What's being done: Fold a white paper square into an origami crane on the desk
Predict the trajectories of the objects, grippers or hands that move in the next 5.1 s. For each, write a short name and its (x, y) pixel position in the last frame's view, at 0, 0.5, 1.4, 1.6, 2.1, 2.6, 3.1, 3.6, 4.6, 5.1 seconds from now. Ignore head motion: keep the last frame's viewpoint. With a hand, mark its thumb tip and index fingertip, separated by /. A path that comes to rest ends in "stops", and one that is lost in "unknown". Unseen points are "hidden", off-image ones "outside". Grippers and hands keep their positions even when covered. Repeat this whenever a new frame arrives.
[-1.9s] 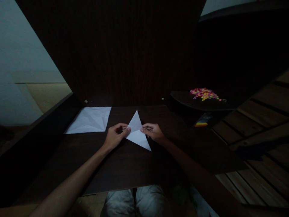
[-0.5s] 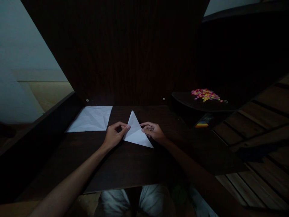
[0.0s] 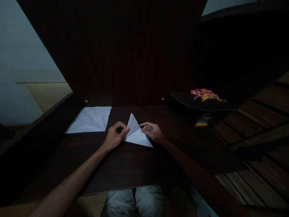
white origami paper square: (136, 133) (136, 131) (136, 131) (136, 131) (139, 124) (141, 129) (141, 131) (144, 128) (144, 125) (143, 126)
left hand: (129, 129)/(127, 131) (128, 127)/(128, 130) (129, 128)/(127, 126) (130, 129)/(128, 125) (129, 130)/(127, 130) (127, 133)/(131, 137) (133, 135)/(129, 121) (136, 148)/(138, 135) (131, 136)/(134, 135) (132, 139)/(136, 136)
right hand: (141, 131)/(140, 127) (142, 130)/(140, 126) (140, 130)/(141, 132) (140, 130)/(142, 131) (145, 123)/(146, 125) (151, 119)/(151, 121) (149, 120)/(150, 123) stops

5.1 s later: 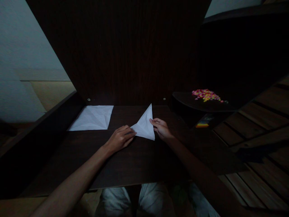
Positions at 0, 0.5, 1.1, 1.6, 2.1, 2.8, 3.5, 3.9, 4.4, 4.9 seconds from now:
white origami paper square: (145, 125) (144, 124) (145, 123) (138, 123) (135, 120) (137, 122) stops
left hand: (134, 138)/(138, 135) (134, 135)/(135, 136) (135, 133)/(131, 135) (128, 124)/(126, 126) (118, 117)/(116, 121) (123, 120)/(119, 125) (130, 127)/(123, 129) (128, 130)/(125, 128) (128, 131)/(128, 127) (128, 131)/(127, 127)
right hand: (150, 120)/(152, 123) (151, 119)/(152, 123) (151, 118)/(149, 122) (150, 121)/(151, 123) (152, 120)/(154, 122) (153, 119)/(155, 121) (148, 123)/(148, 120) (146, 129)/(149, 120) (147, 129)/(147, 124) (148, 130)/(146, 125)

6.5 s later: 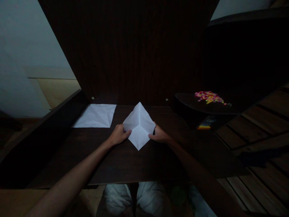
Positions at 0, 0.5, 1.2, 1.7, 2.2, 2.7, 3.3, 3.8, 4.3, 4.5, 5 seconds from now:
white origami paper square: (139, 127) (138, 127) (137, 130) (136, 134) (135, 130) (135, 130) (138, 129) (139, 129) (140, 127) (139, 127) (135, 128)
left hand: (131, 130)/(130, 131) (132, 131)/(129, 134) (130, 134)/(136, 130) (129, 142)/(135, 136) (132, 137)/(135, 133) (132, 135)/(135, 132) (134, 138)/(138, 127) (136, 142)/(139, 123) (138, 136)/(133, 115) (137, 135)/(133, 115) (130, 129)/(124, 111)
right hand: (149, 135)/(145, 124) (148, 137)/(144, 126) (147, 139)/(141, 128) (144, 147)/(139, 130) (143, 138)/(139, 132) (142, 139)/(138, 134) (141, 140)/(137, 133) (141, 132)/(140, 133) (142, 132)/(142, 132) (142, 131)/(142, 130) (141, 135)/(139, 134)

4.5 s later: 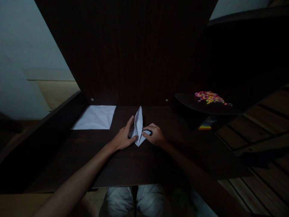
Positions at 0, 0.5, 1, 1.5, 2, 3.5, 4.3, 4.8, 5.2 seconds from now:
white origami paper square: (139, 128) (135, 129) (132, 131) (134, 131) (134, 130) (138, 131) (137, 133) stops
left hand: (137, 136)/(133, 116) (130, 130)/(124, 112) (127, 126)/(115, 112) (127, 129)/(127, 129) (132, 128)/(129, 132) (137, 141)/(139, 126) (136, 145)/(141, 130) (141, 143)/(144, 137) (131, 136)/(128, 141)
right hand: (142, 133)/(142, 132) (141, 136)/(139, 136) (140, 139)/(137, 132) (141, 138)/(139, 131) (141, 138)/(139, 131) (142, 140)/(139, 126) (146, 134)/(141, 124) (144, 132)/(139, 126) (145, 133)/(140, 127)

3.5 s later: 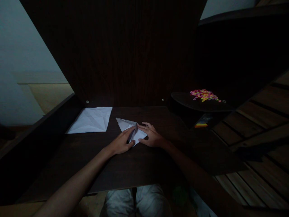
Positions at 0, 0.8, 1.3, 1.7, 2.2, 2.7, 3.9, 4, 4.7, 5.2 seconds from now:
white origami paper square: (135, 132) (135, 133) (134, 134) (134, 135) (136, 135) (137, 136) (136, 130) (136, 131) (141, 129) (142, 133)
left hand: (134, 142)/(136, 126) (133, 146)/(138, 131) (138, 143)/(141, 138) (128, 137)/(125, 143) (131, 138)/(137, 131) (136, 145)/(135, 129) (132, 129)/(131, 130) (132, 129)/(130, 130) (136, 135)/(137, 138) (136, 139)/(138, 143)
right hand: (140, 141)/(136, 127) (143, 134)/(138, 125) (141, 132)/(136, 126) (142, 133)/(137, 127) (143, 132)/(137, 128) (139, 140)/(138, 127) (140, 132)/(140, 128) (141, 132)/(140, 128) (149, 121)/(150, 123) (148, 121)/(149, 125)

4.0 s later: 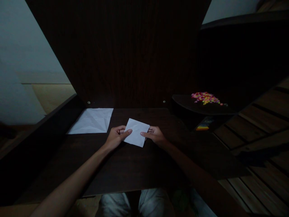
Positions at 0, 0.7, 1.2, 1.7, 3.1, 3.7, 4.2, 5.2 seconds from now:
white origami paper square: (137, 133) (142, 131) (142, 135) (136, 134) (137, 135) (138, 136) (140, 138) (135, 139)
left hand: (132, 131)/(131, 132) (136, 137)/(138, 140) (137, 141)/(138, 145) (134, 134)/(133, 136) (131, 131)/(131, 123) (131, 133)/(132, 132) (137, 142)/(138, 135) (132, 136)/(133, 133)
right hand: (141, 134)/(141, 130) (150, 123)/(150, 125) (149, 123)/(150, 127) (141, 135)/(141, 130) (145, 130)/(142, 125) (144, 129)/(144, 129) (145, 128)/(145, 124) (142, 136)/(140, 134)

